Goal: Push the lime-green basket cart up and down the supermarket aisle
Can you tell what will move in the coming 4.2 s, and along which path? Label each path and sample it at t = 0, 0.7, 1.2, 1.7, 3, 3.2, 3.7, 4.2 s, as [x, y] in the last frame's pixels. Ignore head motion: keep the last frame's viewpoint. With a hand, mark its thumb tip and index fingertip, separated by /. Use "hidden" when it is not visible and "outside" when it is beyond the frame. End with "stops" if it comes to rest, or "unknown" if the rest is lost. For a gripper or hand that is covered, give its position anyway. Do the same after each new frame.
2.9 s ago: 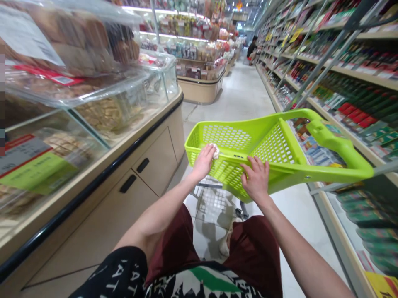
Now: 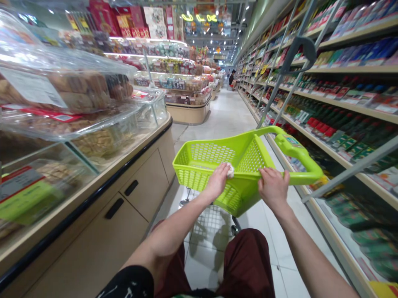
white patterned cloth: [229, 171] [243, 170] [214, 165] [198, 161] [221, 163] [207, 163] [193, 161] [200, 163]
left hand: [225, 175]/[231, 167] [236, 176]/[243, 167] [211, 171]/[215, 163] [197, 167]/[201, 159] [216, 171]/[222, 163] [203, 170]/[209, 161] [190, 167]/[194, 159] [194, 170]/[200, 162]
right hand: [263, 177]/[259, 170] [256, 177]/[256, 161] [250, 176]/[250, 161] [248, 172]/[247, 159] [250, 173]/[249, 159] [250, 173]/[248, 159] [253, 174]/[250, 161] [254, 174]/[251, 161]

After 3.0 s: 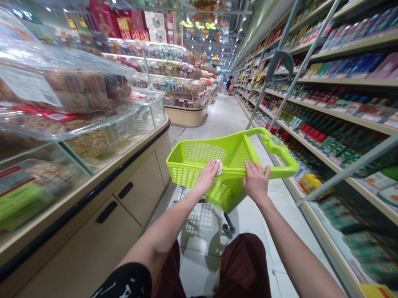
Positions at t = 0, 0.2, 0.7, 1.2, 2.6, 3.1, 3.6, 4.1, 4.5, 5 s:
white patterned cloth: [218, 166] [204, 166] [190, 164] [197, 166] [199, 181] [188, 201] [179, 170] [175, 187] [181, 176] [188, 177]
left hand: [213, 174]/[220, 166] [200, 173]/[207, 165] [187, 170]/[191, 162] [192, 173]/[197, 165] [200, 187]/[199, 178] [192, 196]/[192, 195] [179, 196]/[179, 189] [166, 200]/[165, 189] [173, 201]/[173, 187] [179, 200]/[179, 186]
right hand: [247, 176]/[246, 163] [247, 176]/[245, 163] [250, 178]/[247, 164] [251, 178]/[248, 165] [199, 186]/[200, 181] [191, 208]/[187, 192] [185, 175]/[177, 168] [178, 190]/[175, 185] [183, 186]/[179, 182] [190, 184]/[186, 179]

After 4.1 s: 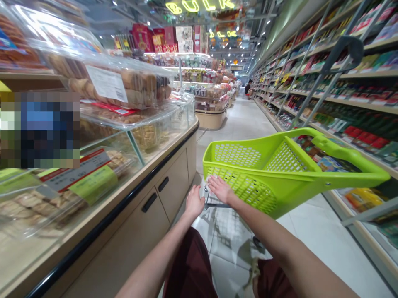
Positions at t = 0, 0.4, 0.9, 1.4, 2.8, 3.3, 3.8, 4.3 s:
white patterned cloth: [208, 185] [215, 175] [223, 175] [233, 173] [258, 192] [273, 184] [296, 180] [307, 186]
left hand: [202, 197]/[200, 186] [209, 199]/[208, 184] [215, 199]/[214, 184] [220, 199]/[219, 184] [244, 205]/[246, 188] [252, 203]/[255, 185] [262, 202]/[265, 184] [268, 203]/[272, 185]
right hand: [212, 188]/[208, 184] [217, 185]/[213, 180] [225, 183]/[221, 178] [234, 183]/[229, 176] [260, 201]/[254, 195] [276, 193]/[270, 187] [301, 194]/[292, 184] [315, 200]/[304, 188]

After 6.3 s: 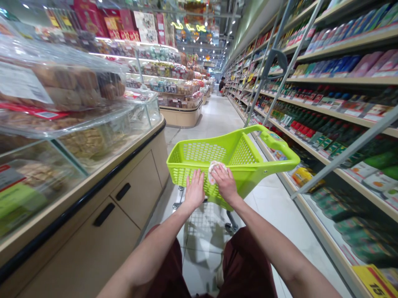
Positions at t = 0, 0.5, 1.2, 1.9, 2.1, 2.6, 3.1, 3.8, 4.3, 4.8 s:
lime-green shopping cart: [225, 164] [226, 163] [228, 164] [229, 164] [229, 164] [229, 164] [227, 163] [233, 160] stops
white patterned cloth: [214, 171] [202, 168] [191, 171] [182, 176] [182, 178] [184, 178] [241, 163] [229, 169] [214, 186] [217, 194]
left hand: [200, 190]/[203, 174] [193, 189]/[194, 173] [181, 190]/[183, 174] [171, 187]/[171, 171] [172, 186]/[172, 170] [174, 180]/[171, 165] [184, 179]/[186, 164] [225, 174]/[221, 161] [212, 180]/[210, 176] [202, 178]/[202, 177]
right hand: [217, 179]/[212, 174] [204, 179]/[199, 173] [191, 179]/[188, 174] [183, 185]/[180, 181] [184, 185]/[179, 180] [186, 185]/[181, 181] [245, 169]/[238, 164] [234, 173]/[230, 165] [225, 187]/[224, 183] [228, 186]/[230, 179]

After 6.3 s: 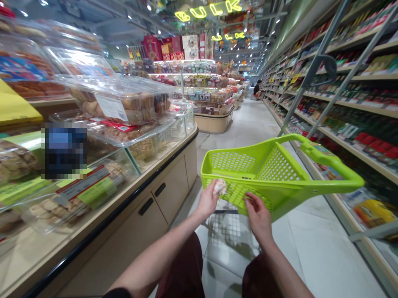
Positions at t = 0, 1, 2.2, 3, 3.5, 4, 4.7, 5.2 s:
lime-green shopping cart: [264, 177] [262, 175] [265, 176] [268, 177] [264, 175] [264, 173] [260, 173] [256, 172]
white patterned cloth: [220, 187] [213, 176] [218, 179] [228, 195] [238, 201] [245, 205] [241, 200] [253, 206]
left hand: [216, 192]/[219, 180] [209, 176]/[213, 170] [214, 180]/[220, 175] [226, 197]/[230, 191] [235, 201]/[235, 197] [239, 206]/[242, 202] [237, 199]/[239, 195] [247, 205]/[250, 198]
right hand: [246, 200]/[246, 194] [255, 189]/[254, 180] [260, 193]/[256, 182] [260, 189]/[260, 184] unknown

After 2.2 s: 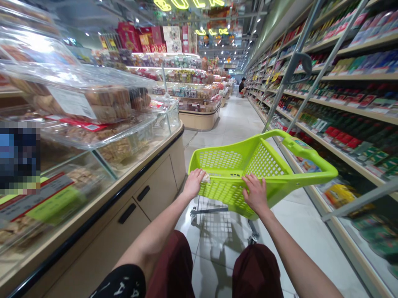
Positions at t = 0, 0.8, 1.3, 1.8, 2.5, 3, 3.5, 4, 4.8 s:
lime-green shopping cart: [250, 172] [253, 172] [249, 171] [249, 169] [245, 169] [241, 168] [241, 172] stops
white patterned cloth: [205, 178] [216, 193] [226, 198] [232, 202] [229, 197] [240, 201] [219, 193] [212, 190] [215, 188]
left hand: [202, 179]/[207, 174] [214, 195]/[217, 189] [223, 198]/[223, 195] [227, 203]/[230, 199] [225, 197]/[227, 192] [234, 201]/[237, 194] [216, 195]/[220, 188] [211, 194]/[215, 186] [209, 192]/[215, 184]

